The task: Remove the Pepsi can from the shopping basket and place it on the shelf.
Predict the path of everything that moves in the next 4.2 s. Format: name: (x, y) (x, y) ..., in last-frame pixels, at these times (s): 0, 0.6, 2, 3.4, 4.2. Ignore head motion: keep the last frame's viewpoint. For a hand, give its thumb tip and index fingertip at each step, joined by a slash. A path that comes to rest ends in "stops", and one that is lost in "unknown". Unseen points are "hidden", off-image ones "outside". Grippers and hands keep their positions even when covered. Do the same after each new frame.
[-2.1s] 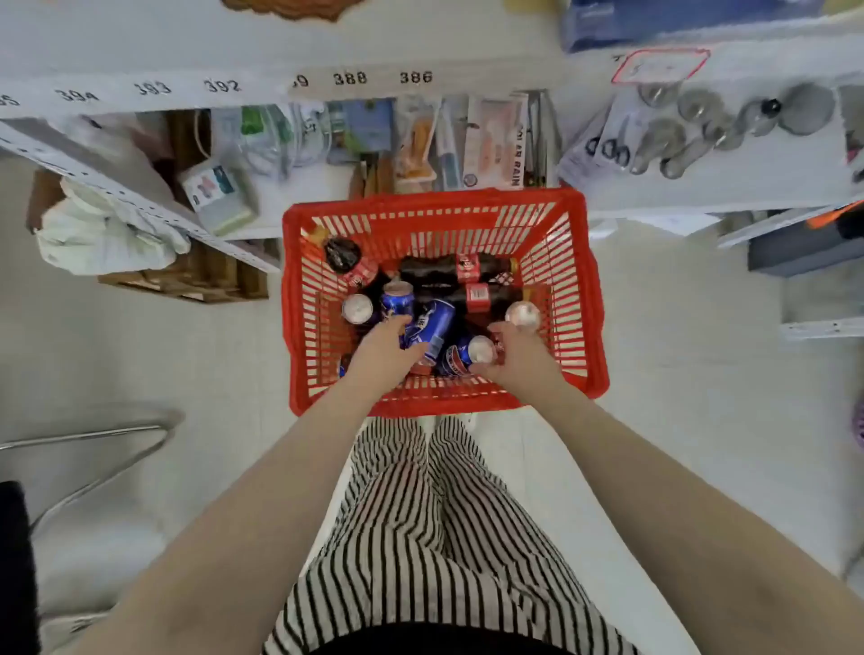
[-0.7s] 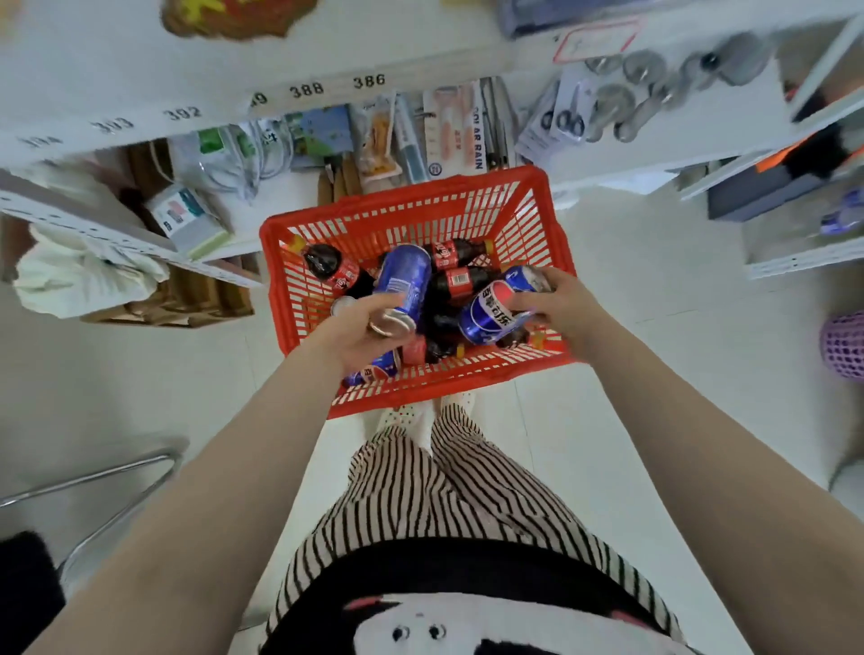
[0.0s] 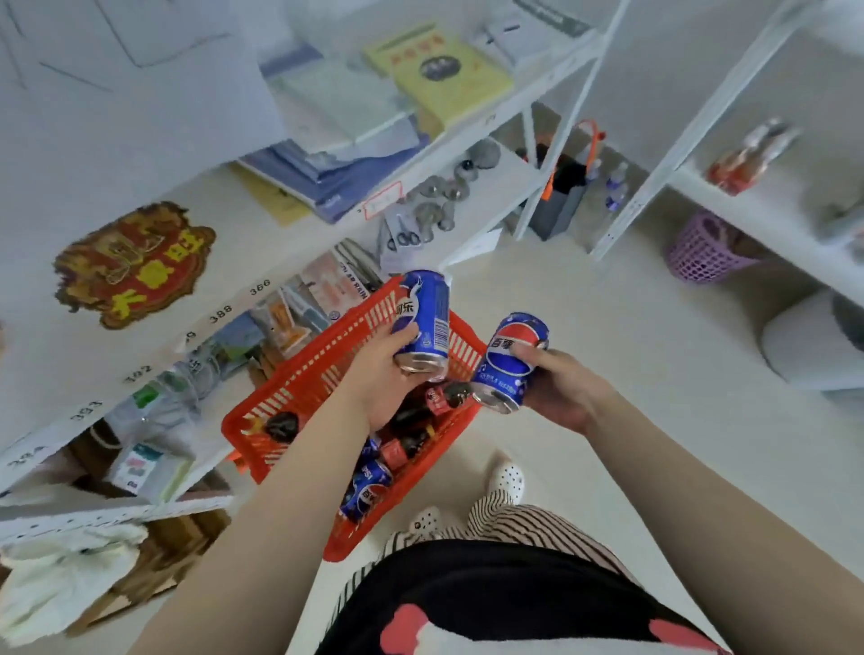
blue Pepsi can: (423, 321) (664, 349) outside outside outside
blue Pepsi can: (509, 362) (754, 401) outside outside outside
left hand: (418, 329)/(430, 323) (674, 379)/(654, 363) outside outside outside
right hand: (507, 353)/(488, 351) (770, 390)/(731, 390) outside outside outside

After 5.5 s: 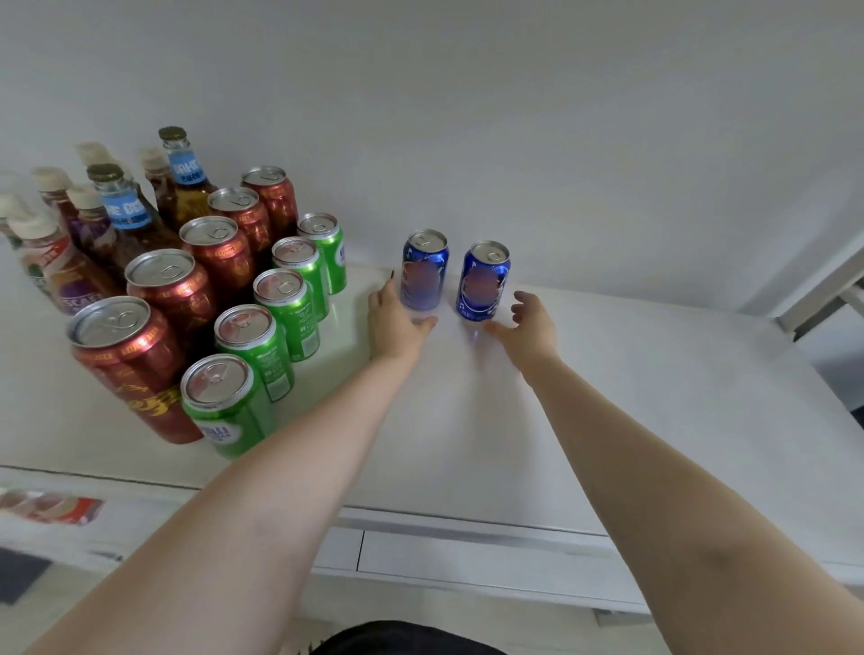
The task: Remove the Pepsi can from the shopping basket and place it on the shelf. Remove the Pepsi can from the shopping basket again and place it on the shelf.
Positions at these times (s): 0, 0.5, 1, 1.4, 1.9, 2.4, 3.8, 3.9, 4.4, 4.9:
left hand: (435, 321)/(393, 282) (374, 542)/(351, 486) outside unknown
right hand: (482, 321)/(517, 294) (448, 502)/(438, 440) outside unknown

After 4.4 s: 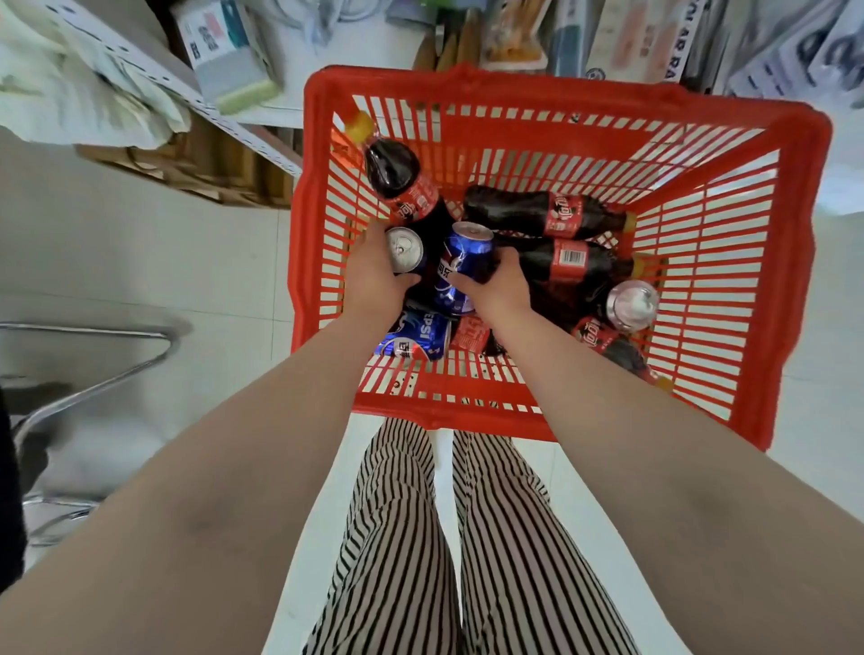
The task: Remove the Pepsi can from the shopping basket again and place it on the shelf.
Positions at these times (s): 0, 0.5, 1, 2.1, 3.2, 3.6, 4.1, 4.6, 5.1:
blue Pepsi can: (404, 253) (404, 242) (513, 333) outside outside outside hidden hidden hidden
blue Pepsi can: (464, 265) (495, 265) (720, 405) outside hidden hidden hidden hidden hidden
left hand: (417, 277)/(391, 230) (426, 268)/(391, 219) (565, 323)/(487, 284) unknown
right hand: (449, 273)/(485, 257) (474, 268)/(509, 249) (707, 398)/(697, 326) outside unknown

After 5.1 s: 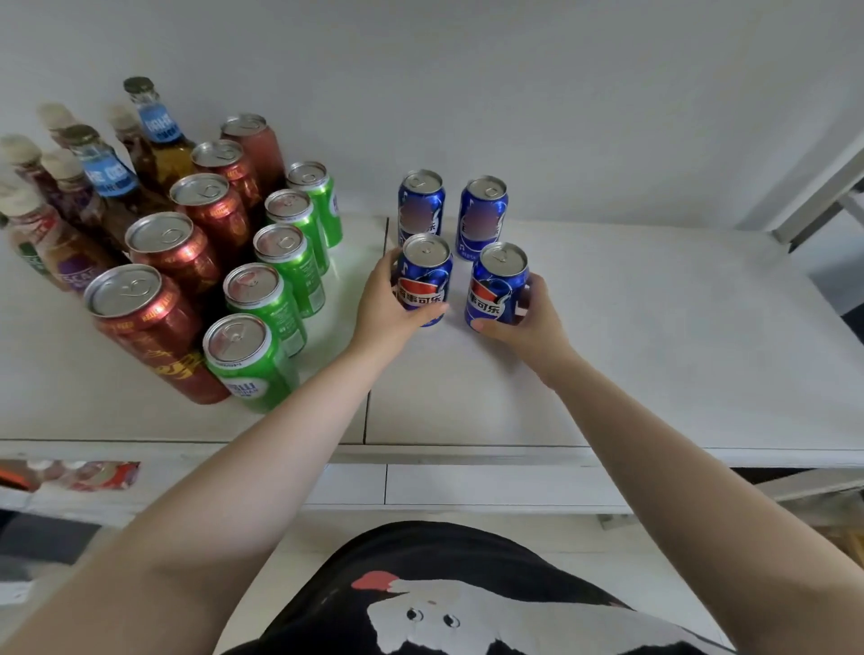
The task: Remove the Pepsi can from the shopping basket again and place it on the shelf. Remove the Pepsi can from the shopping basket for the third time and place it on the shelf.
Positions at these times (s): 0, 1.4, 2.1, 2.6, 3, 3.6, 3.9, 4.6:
blue Pepsi can: (424, 278) (421, 244) (415, 257) stops
blue Pepsi can: (495, 286) (481, 249) (479, 256) stops
left hand: (449, 310)/(416, 260) (437, 280)/(408, 250) (395, 419)/(366, 384) outside unknown
right hand: (473, 321)/(506, 277) (475, 278)/(494, 249) (452, 393)/(457, 344) outside outside unknown

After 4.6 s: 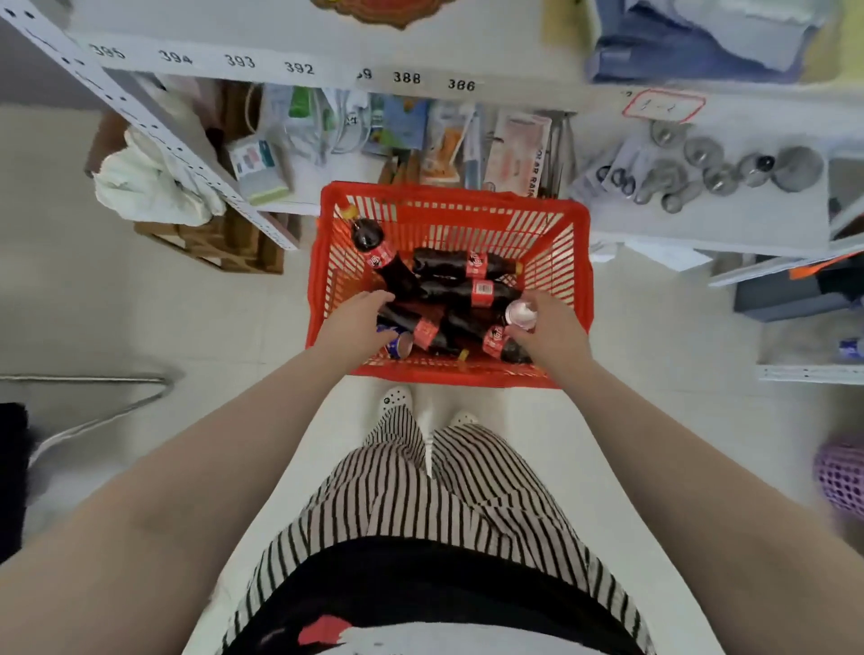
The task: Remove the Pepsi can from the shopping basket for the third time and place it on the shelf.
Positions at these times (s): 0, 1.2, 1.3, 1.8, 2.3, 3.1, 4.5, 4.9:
blue Pepsi can: (394, 343) (397, 330) (399, 325) (448, 282) (555, 274) outside outside outside
blue Pepsi can: (520, 316) (512, 308) (515, 304) (528, 275) (692, 322) outside outside outside
left hand: (394, 333)/(389, 295) (390, 347)/(399, 317) (398, 338)/(402, 308) (433, 267)/(445, 265) (546, 216)/(562, 239) outside outside outside
right hand: (508, 330)/(524, 300) (503, 318)/(515, 300) (507, 314)/(518, 295) (557, 282)/(537, 278) (708, 346)/(664, 303) outside outside outside

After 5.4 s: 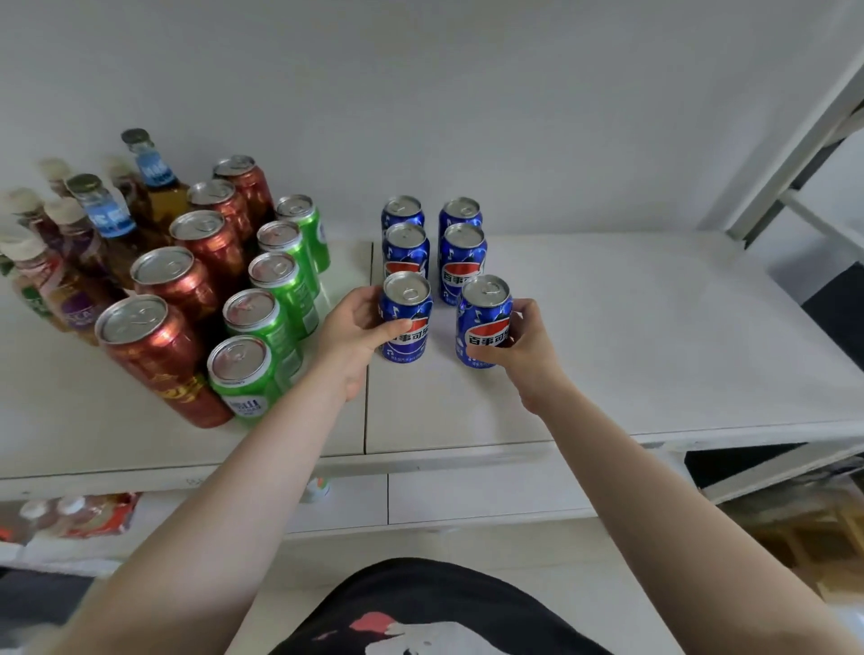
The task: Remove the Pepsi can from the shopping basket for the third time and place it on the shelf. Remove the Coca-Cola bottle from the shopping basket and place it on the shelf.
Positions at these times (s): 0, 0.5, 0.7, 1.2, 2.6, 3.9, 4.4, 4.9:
blue Pepsi can: (405, 317) (405, 318) (406, 309) (407, 296) (434, 387) hidden hidden hidden
blue Pepsi can: (483, 320) (480, 320) (476, 309) (470, 294) (509, 381) hidden hidden hidden
left hand: (407, 330)/(387, 293) (412, 355)/(382, 317) (411, 347)/(385, 311) (411, 335)/(384, 302) outside unknown
right hand: (467, 353)/(497, 314) (464, 351)/(489, 314) (461, 339)/(484, 304) (457, 323)/(481, 291) outside unknown

